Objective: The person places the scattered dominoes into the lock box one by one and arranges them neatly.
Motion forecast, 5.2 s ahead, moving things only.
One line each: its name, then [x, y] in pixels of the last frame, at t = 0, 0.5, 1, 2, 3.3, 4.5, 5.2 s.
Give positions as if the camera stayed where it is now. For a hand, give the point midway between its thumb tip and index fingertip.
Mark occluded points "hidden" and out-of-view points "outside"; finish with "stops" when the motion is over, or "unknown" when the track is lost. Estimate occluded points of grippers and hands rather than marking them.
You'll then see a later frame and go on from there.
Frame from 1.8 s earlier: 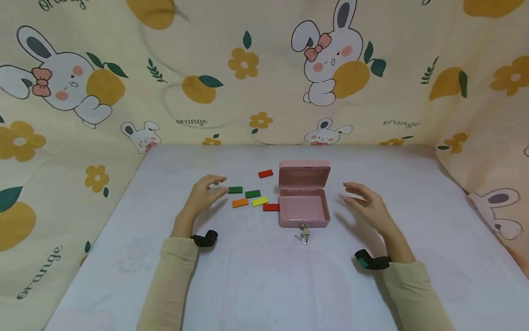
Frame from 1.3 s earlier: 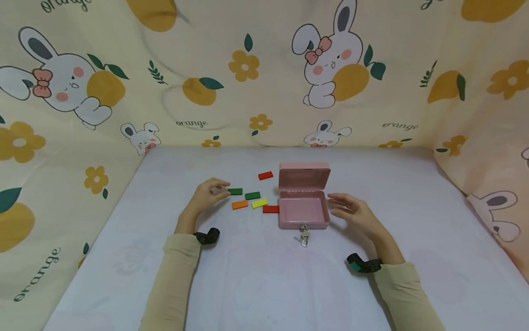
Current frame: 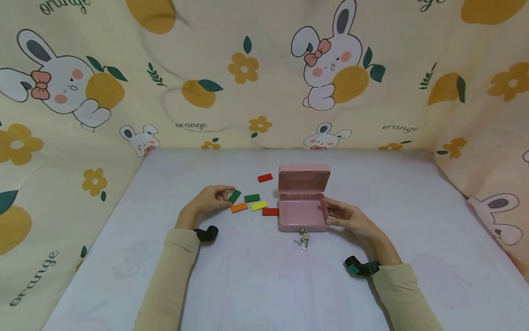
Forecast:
green domino: [234, 197] [234, 196] [234, 192] [249, 193] [273, 198] [293, 202] [305, 204]
left hand: [238, 197] [239, 197] [239, 193] [255, 196] [278, 200] [297, 203] [309, 205]

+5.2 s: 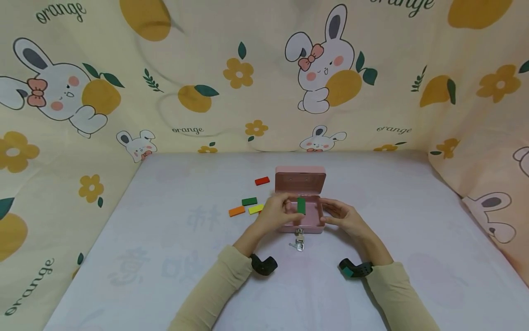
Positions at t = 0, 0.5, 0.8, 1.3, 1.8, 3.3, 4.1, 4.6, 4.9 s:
green domino: [302, 206] [308, 207] [310, 206] [312, 210] [314, 213] stops
left hand: [306, 207] [312, 208] [314, 208] [318, 210] [320, 213] [318, 211] [295, 206] [274, 202] [266, 204]

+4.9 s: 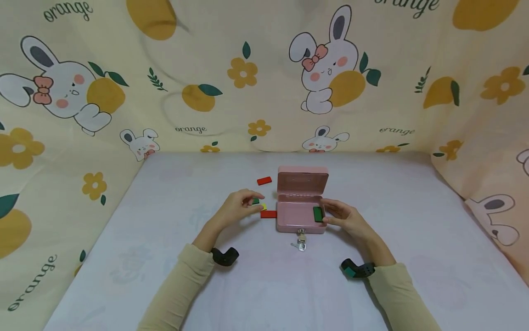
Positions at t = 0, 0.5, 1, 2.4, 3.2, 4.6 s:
orange domino: [240, 210] [240, 210] [240, 210] [239, 212] [242, 216] [258, 210]
left hand: [268, 204] [259, 208] [249, 210] [243, 212] [245, 217] [262, 211]

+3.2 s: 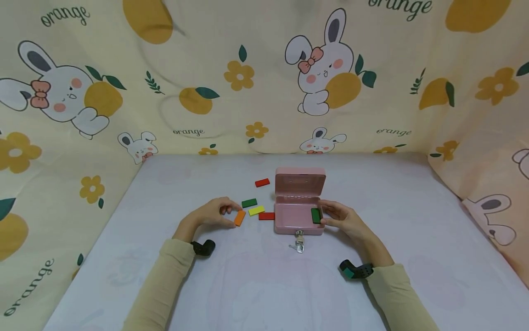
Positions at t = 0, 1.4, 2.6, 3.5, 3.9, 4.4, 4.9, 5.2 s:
orange domino: [240, 218] [256, 212] [272, 208] [284, 206] [289, 207] [296, 210] [300, 212] [301, 212]
left hand: [243, 219] [260, 213] [277, 209] [289, 208] [293, 209] [301, 211] [305, 212] [306, 212]

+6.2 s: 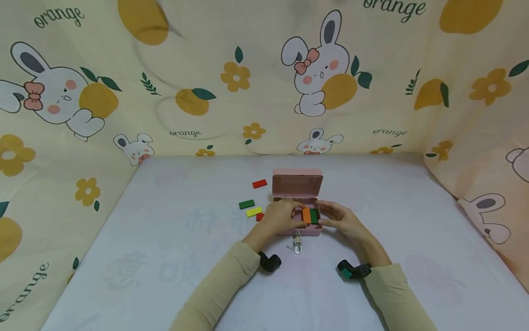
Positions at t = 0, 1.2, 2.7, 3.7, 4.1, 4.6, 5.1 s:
left hand: [312, 216] [311, 216] [298, 210] [274, 197] [268, 193] [263, 189] [259, 186]

